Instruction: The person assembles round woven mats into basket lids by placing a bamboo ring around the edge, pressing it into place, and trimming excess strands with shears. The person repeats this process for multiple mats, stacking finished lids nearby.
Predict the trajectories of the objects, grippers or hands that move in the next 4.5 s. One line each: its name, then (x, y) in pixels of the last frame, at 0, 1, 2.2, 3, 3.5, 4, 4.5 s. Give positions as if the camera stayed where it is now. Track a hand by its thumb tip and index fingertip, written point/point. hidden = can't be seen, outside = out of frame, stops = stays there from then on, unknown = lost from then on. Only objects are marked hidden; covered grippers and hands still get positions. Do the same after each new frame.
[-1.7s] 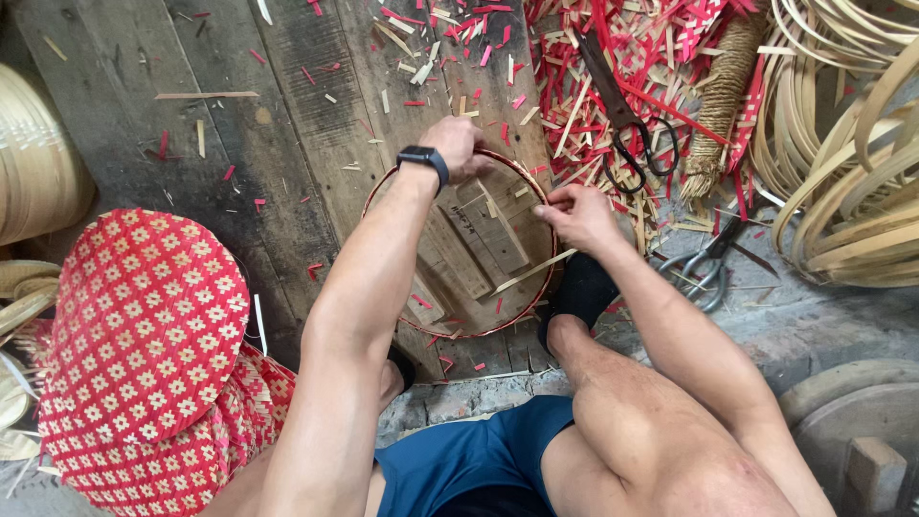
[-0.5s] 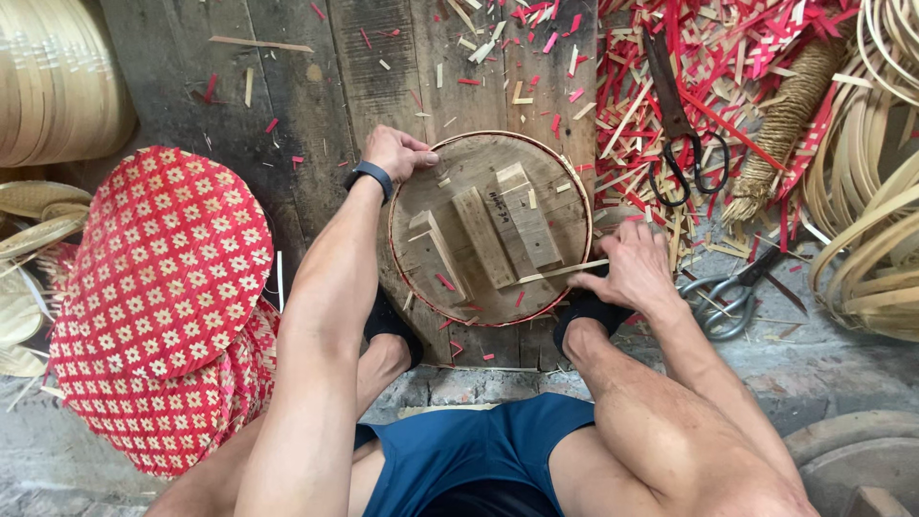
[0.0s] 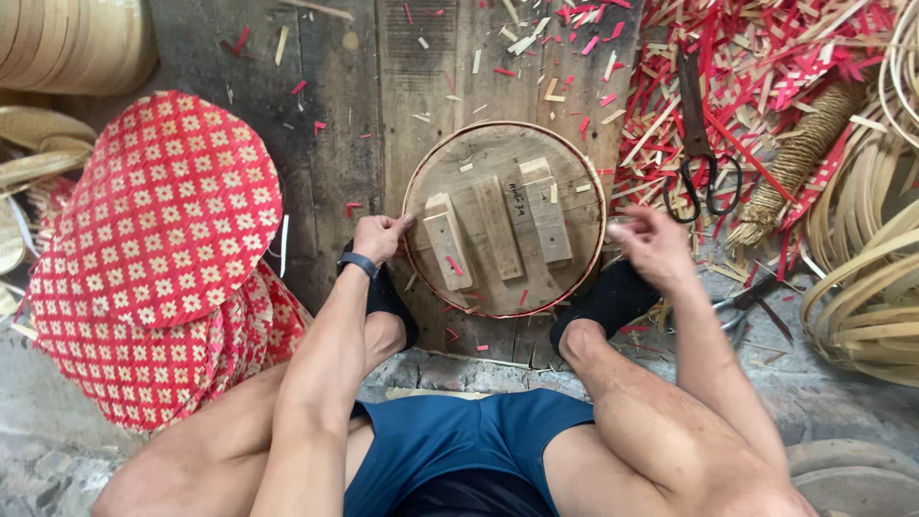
round wooden mold: (503, 218) (535, 145) (601, 142) (630, 213) (631, 204) (564, 132) (542, 136)
red and cream woven basket lid: (503, 220) (537, 148) (603, 66) (460, 95) outside hidden hidden
left hand: (411, 217)/(403, 232) (472, 231)/(467, 232) (535, 150)/(509, 84) (415, 190)/(432, 194) (490, 7)/(494, 5) (298, 213)/(225, 176) (267, 221)/(244, 211)
right hand: (613, 230)/(629, 210) (617, 210)/(623, 214) (571, 184)/(575, 149) (691, 256)/(684, 228) (729, 236)/(704, 201) (708, 166)/(645, 142) (595, 216)/(573, 209)

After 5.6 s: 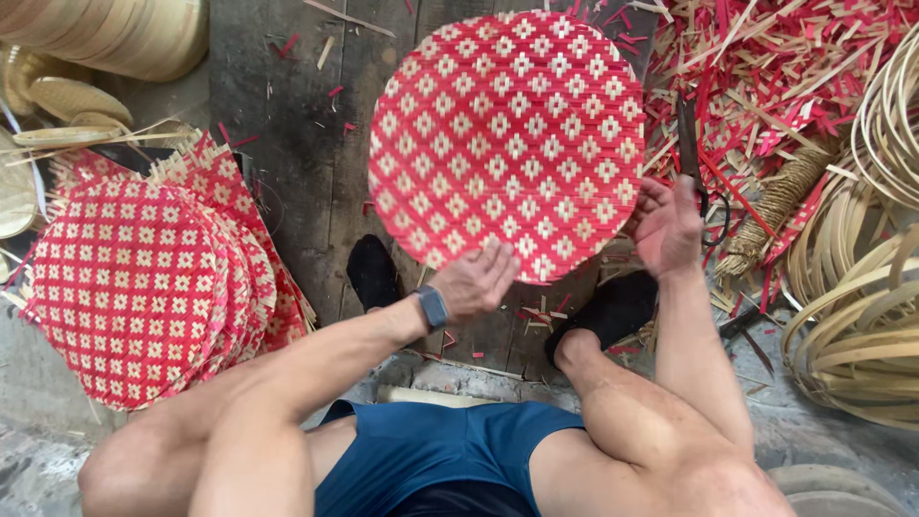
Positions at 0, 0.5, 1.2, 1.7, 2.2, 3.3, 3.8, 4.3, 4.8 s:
round red patterned woven mat: (505, 146) (520, 150) (524, 147) (533, 144) (531, 133) (515, 197) stops
bamboo ring: hidden hidden hidden hidden hidden (751, 139) (656, 281) (647, 296) (663, 316)
left hand: (507, 275)/(521, 251) (420, 163)/(405, 153) (485, 228)/(492, 144) (493, 260)/(534, 182) (502, 256)/(539, 181) (486, 40)/(553, 11) (556, 137)/(565, 172) (528, 141)/(518, 191) (541, 153)/(539, 205)
right hand: (688, 187)/(638, 185) (615, 197)/(625, 182) (619, 197)/(630, 183) (621, 191)/(633, 179) outside outside (694, 141)/(716, 135) (592, 160)/(675, 165) (578, 189)/(679, 192)

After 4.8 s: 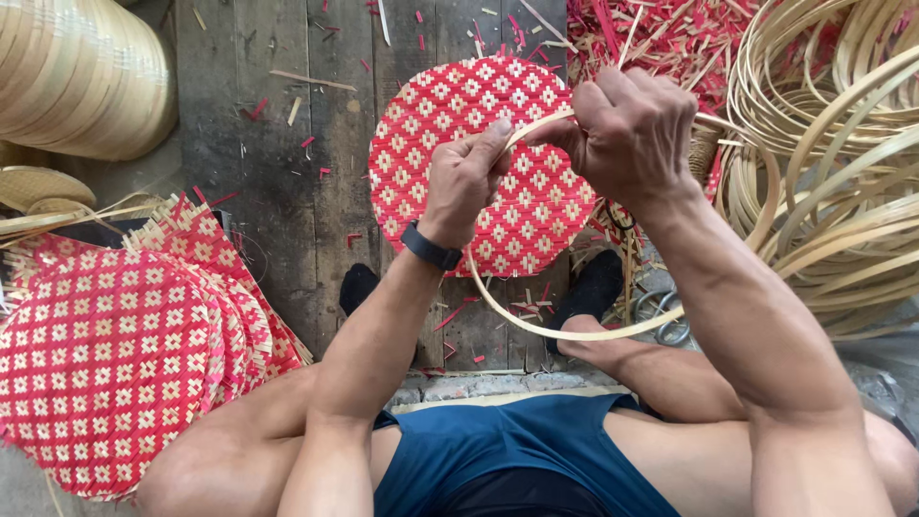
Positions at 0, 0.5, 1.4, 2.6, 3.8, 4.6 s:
bamboo ring: (620, 223) (615, 211) (618, 251) (614, 258) (612, 226) (598, 182)
left hand: (499, 120)/(506, 162) (499, 133)/(512, 172) (509, 142)/(511, 183) (469, 146)/(499, 212) (488, 129)/(493, 170) (459, 123)/(466, 164)
right hand: (534, 138)/(604, 130) (538, 133)/(614, 117) (510, 166)/(576, 156) (494, 176)/(536, 183) (525, 141)/(599, 140) (654, 85)/(666, 99)

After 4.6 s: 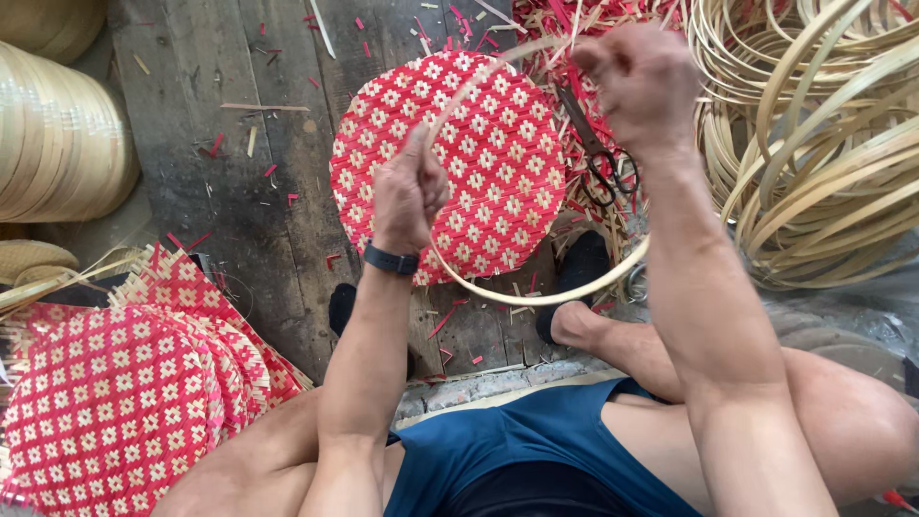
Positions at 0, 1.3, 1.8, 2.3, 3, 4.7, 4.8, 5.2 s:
round red patterned woven mat: (448, 167) (448, 167) (448, 167) (448, 167) (448, 167) (431, 136) stops
bamboo ring: (553, 169) (450, 127) (453, 137) (447, 168) (444, 167) (436, 144) stops
left hand: (406, 131)/(420, 171) (312, 157)/(336, 166) (311, 162)/(333, 162) (357, 203)/(350, 190) (356, 202)/(345, 195) (383, 106)/(371, 87) (402, 82)/(394, 77) (404, 77)/(399, 75)
right hand: (591, 65)/(610, 75) (584, 81)/(558, 96) (570, 90)/(562, 97) (532, 144)/(528, 125) (526, 141)/(532, 135) (416, 252)/(413, 195) (412, 258)/(410, 205) (412, 254)/(414, 209)

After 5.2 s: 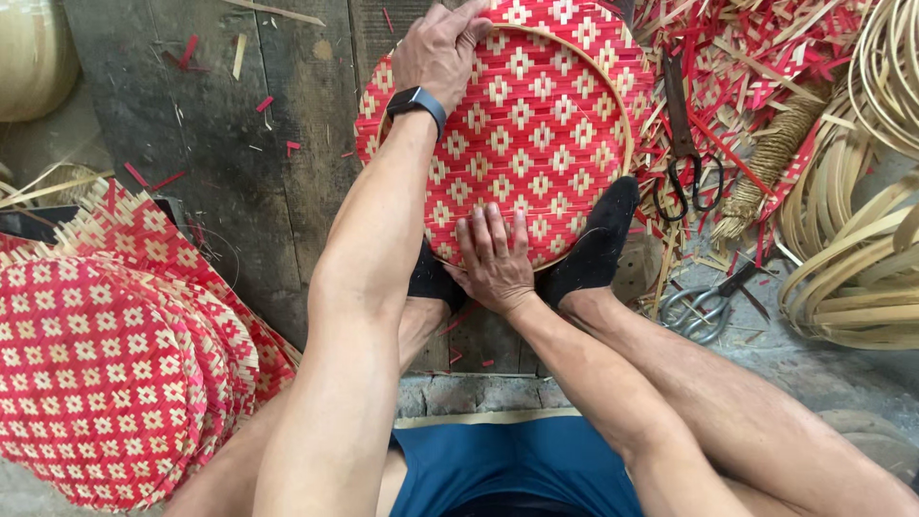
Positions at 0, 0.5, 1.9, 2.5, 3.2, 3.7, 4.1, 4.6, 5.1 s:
round red patterned woven mat: (505, 136) (510, 141) (502, 153) (498, 167) (503, 162) (506, 162) (511, 163) (501, 164) (517, 144)
bamboo ring: (508, 148) (509, 152) (501, 158) (506, 170) (508, 162) (513, 162) (516, 161) (504, 160) (516, 131)
left hand: (488, 29)/(479, 17) (486, 24)/(478, 29) (485, 19)/(469, 42) (392, 119)/(373, 115) (382, 107)/(385, 119) (381, 145)/(395, 175) (386, 142)/(399, 164) (387, 139)/(387, 140) (407, 166)/(384, 156)
right hand: (449, 265)/(463, 220) (526, 30)/(531, 7) (587, 41)/(585, 86) (419, 67)/(468, 67) (388, 96)/(414, 76) (383, 114)/(440, 90) (388, 111)/(428, 68) (444, 265)/(435, 235) (687, 198)/(717, 165)

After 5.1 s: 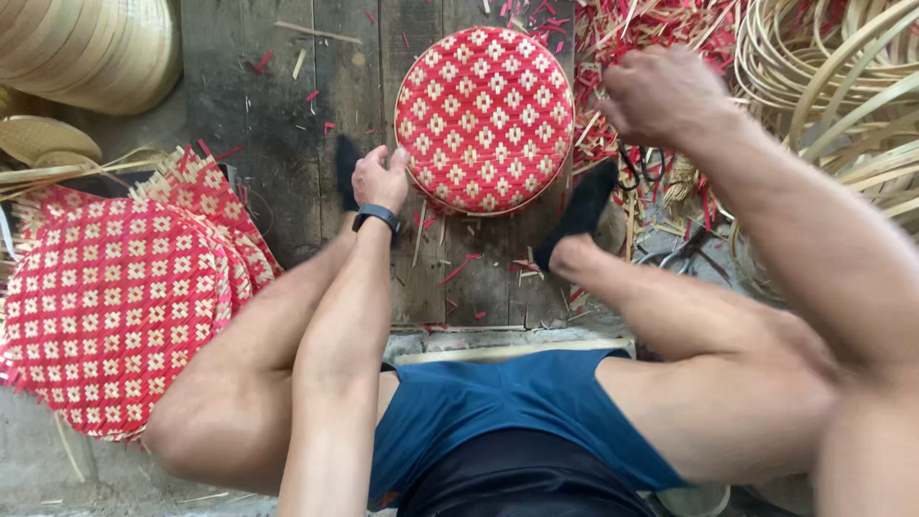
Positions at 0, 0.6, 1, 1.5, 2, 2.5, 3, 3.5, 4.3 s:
round red patterned woven mat: (484, 121) (475, 158) (492, 77) (494, 163) (487, 165) (491, 167) (501, 169) (500, 168) (489, 177)
bamboo ring: (484, 122) (475, 160) (492, 69) (495, 168) (487, 167) (491, 169) (501, 172) (500, 171) (489, 179)
large black-handled shears: (638, 161) (638, 161) (638, 161) (638, 161) (638, 161) (638, 161) (638, 161) (611, 156) (581, 167)
left hand: (400, 149)/(382, 148) (379, 140)/(394, 160) (352, 107)/(369, 108) (391, 153)/(399, 167) (479, 187)/(425, 173) (460, 185)/(421, 155) (472, 180)/(431, 152) (465, 183)/(425, 143) (457, 194)/(415, 162)
right hand: (601, 110)/(618, 90) (555, 136)/(563, 146) (643, 89)/(609, 82) (599, 143)/(576, 136) (489, 147)/(493, 103) (509, 163)/(528, 107) (521, 161)/(529, 110) (611, 196)/(636, 179) (566, 180)/(569, 198)

